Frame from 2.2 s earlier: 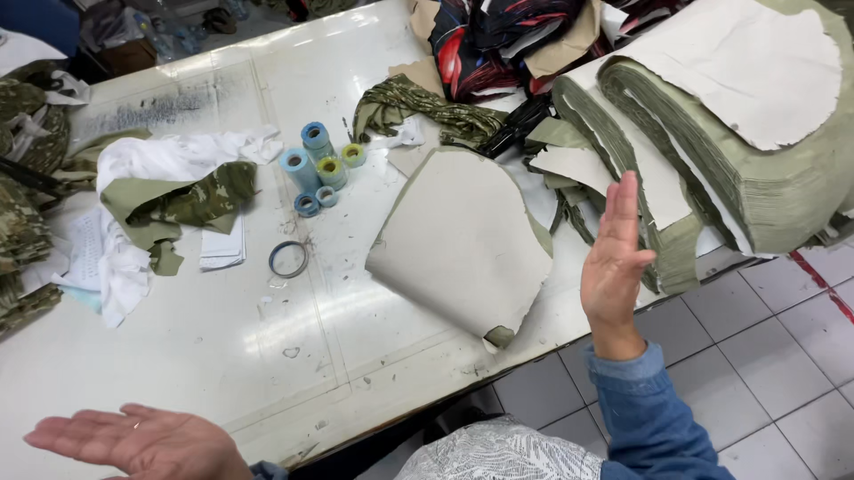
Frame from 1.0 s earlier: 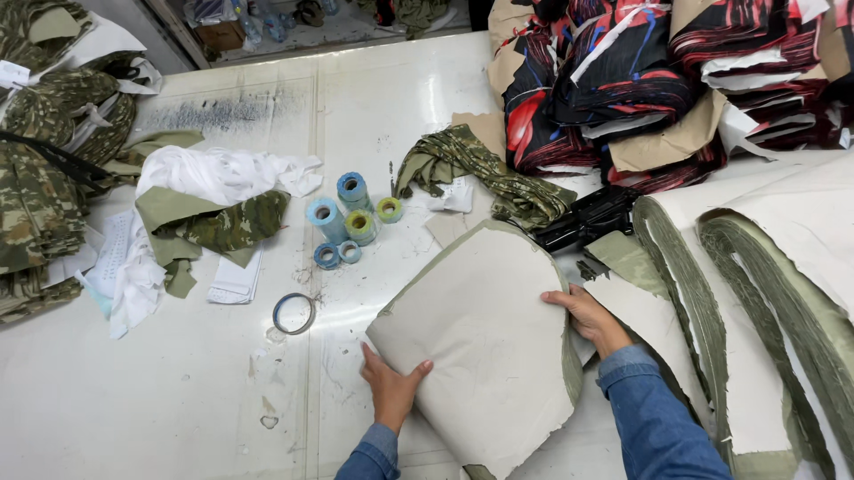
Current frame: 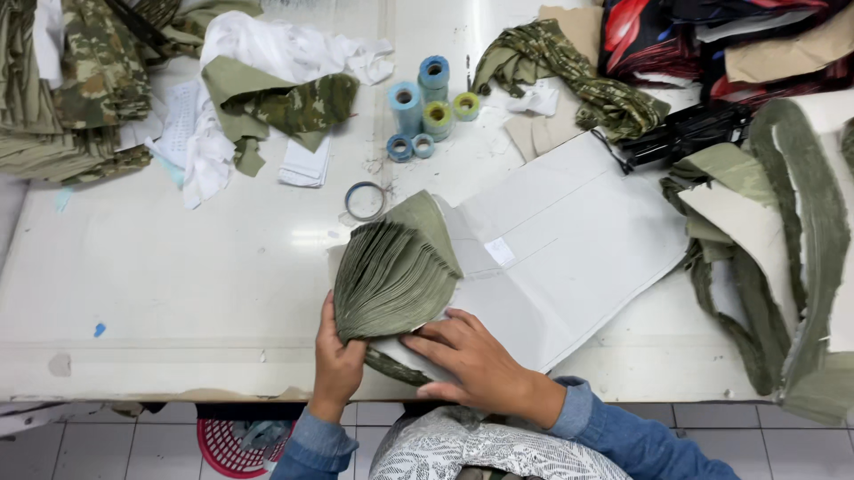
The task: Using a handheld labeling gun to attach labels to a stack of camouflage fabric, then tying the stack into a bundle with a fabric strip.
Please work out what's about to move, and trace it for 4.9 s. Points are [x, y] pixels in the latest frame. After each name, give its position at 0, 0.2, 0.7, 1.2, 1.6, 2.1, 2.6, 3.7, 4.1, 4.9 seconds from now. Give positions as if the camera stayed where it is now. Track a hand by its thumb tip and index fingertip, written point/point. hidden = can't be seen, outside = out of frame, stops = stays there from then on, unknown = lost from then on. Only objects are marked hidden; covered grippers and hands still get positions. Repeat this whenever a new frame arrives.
camouflage fabric stack with white paper pattern: [496, 267] [472, 292] [453, 294] [459, 287] [467, 270] [477, 258] stops
black handheld labeling gun: [683, 135] [683, 135] [683, 135] [683, 135] [683, 135] [683, 135] [683, 135] [628, 208] [586, 245] [585, 245]
left hand: [363, 339]/[334, 296] [317, 376]/[291, 351] [307, 374]/[251, 368] [303, 349]/[276, 373] [313, 333]/[279, 354] [324, 334]/[255, 333] [478, 239]/[448, 239] [475, 244]/[471, 253] [478, 249]/[470, 246] [479, 248]/[470, 244]
right hand: [419, 400]/[408, 344] [420, 396]/[415, 369] [587, 321]/[595, 327] [580, 295]/[596, 303] [592, 265]/[623, 275] [618, 243]/[669, 231] [660, 140]/[655, 150] [642, 270]/[646, 260] [609, 295]/[617, 293] [607, 297]/[621, 298]

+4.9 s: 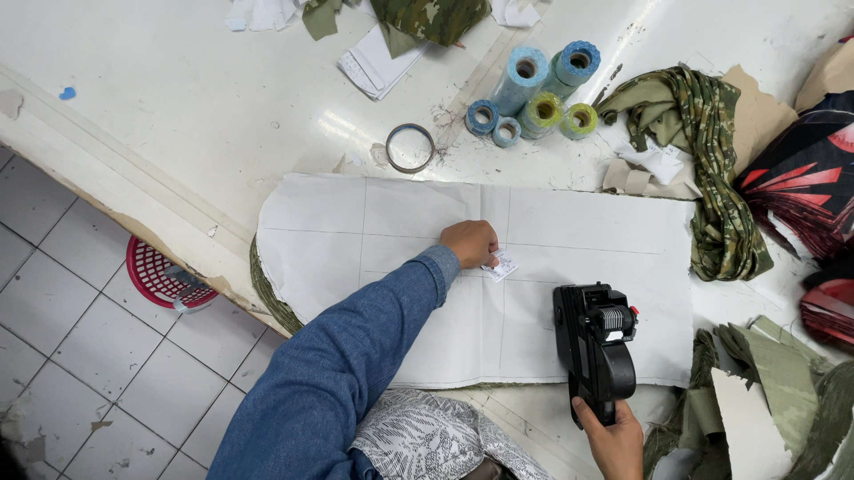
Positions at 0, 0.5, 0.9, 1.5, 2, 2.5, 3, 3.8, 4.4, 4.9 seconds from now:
black handheld labeling gun: [595, 344] [595, 344] [575, 383] [477, 478] outside [456, 473] [459, 466] [463, 463] stops
left hand: [496, 275]/[490, 265] [495, 274]/[490, 266] [515, 289]/[524, 289] [509, 451]/[494, 475] [482, 459]/outside [475, 442]/[453, 468] [478, 434]/[456, 463] [481, 436]/[460, 461] stops
right hand: [579, 408]/[590, 416] [577, 408]/[590, 414] [569, 457]/[580, 442] outside/[527, 445] outside outside outside outside outside outside

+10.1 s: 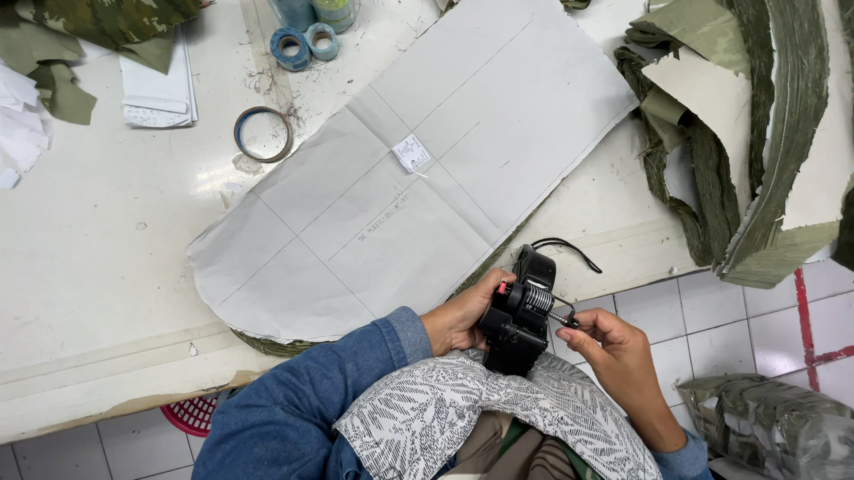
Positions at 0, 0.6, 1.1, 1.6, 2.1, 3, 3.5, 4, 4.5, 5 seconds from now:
right hand: [564, 342]/[570, 338] [571, 330]/[566, 347] [576, 317]/[570, 360] [573, 321]/[567, 356] [577, 325]/[556, 318] [563, 340]/[571, 331] [561, 338]/[571, 341] [568, 329]/[563, 340] [565, 329]/[566, 334] [567, 326]/[553, 314]

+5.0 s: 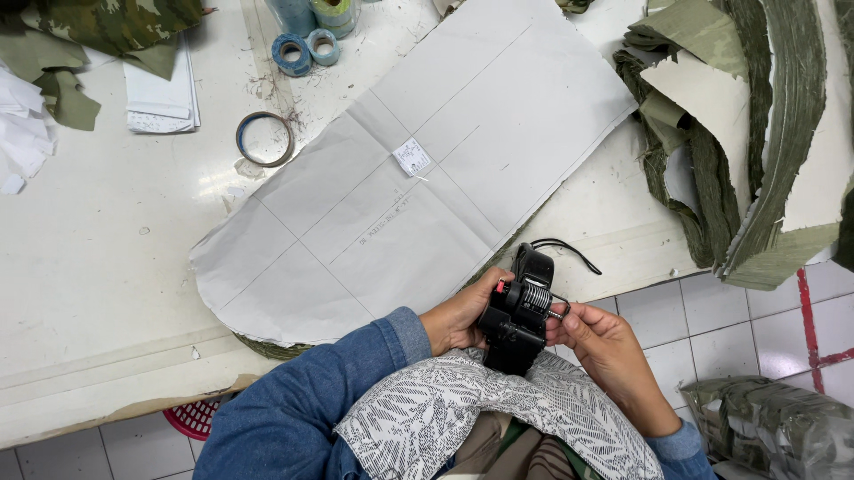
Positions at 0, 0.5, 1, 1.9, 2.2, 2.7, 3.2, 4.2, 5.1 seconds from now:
right hand: [567, 328]/[553, 316] [568, 332]/[560, 342] [576, 329]/[560, 336] [567, 328]/[556, 337] [566, 327]/[554, 318] [568, 325]/[558, 342] [561, 336]/[566, 326] [565, 322]/[547, 335] [561, 323]/[552, 341]

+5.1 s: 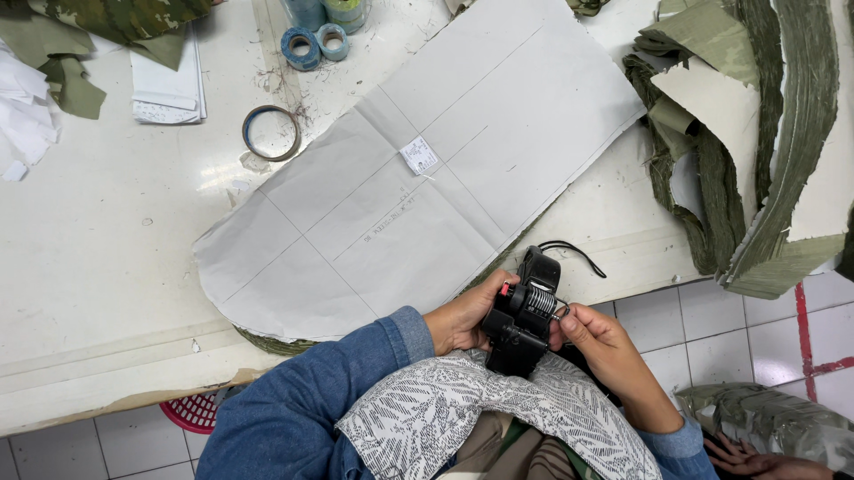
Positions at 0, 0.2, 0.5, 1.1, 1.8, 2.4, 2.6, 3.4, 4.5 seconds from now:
black handheld labeling gun: [523, 313] [523, 312] [525, 312] [524, 310] [522, 309] [521, 310] [522, 307] [528, 296] [518, 289]
left hand: [517, 283]/[525, 316] [518, 283]/[522, 315] [519, 283]/[523, 314] [517, 280]/[523, 311] [516, 280]/[523, 310] [515, 280]/[523, 312] [517, 280]/[516, 312] [523, 269]/[534, 301] [512, 262]/[532, 301]
right hand: [565, 326]/[555, 344] [563, 326]/[555, 345] [561, 336]/[559, 349] [562, 327]/[556, 349] [558, 331]/[561, 334] [563, 324]/[555, 343] [563, 318]/[560, 351] [566, 305]/[557, 327] [557, 294]/[551, 321]

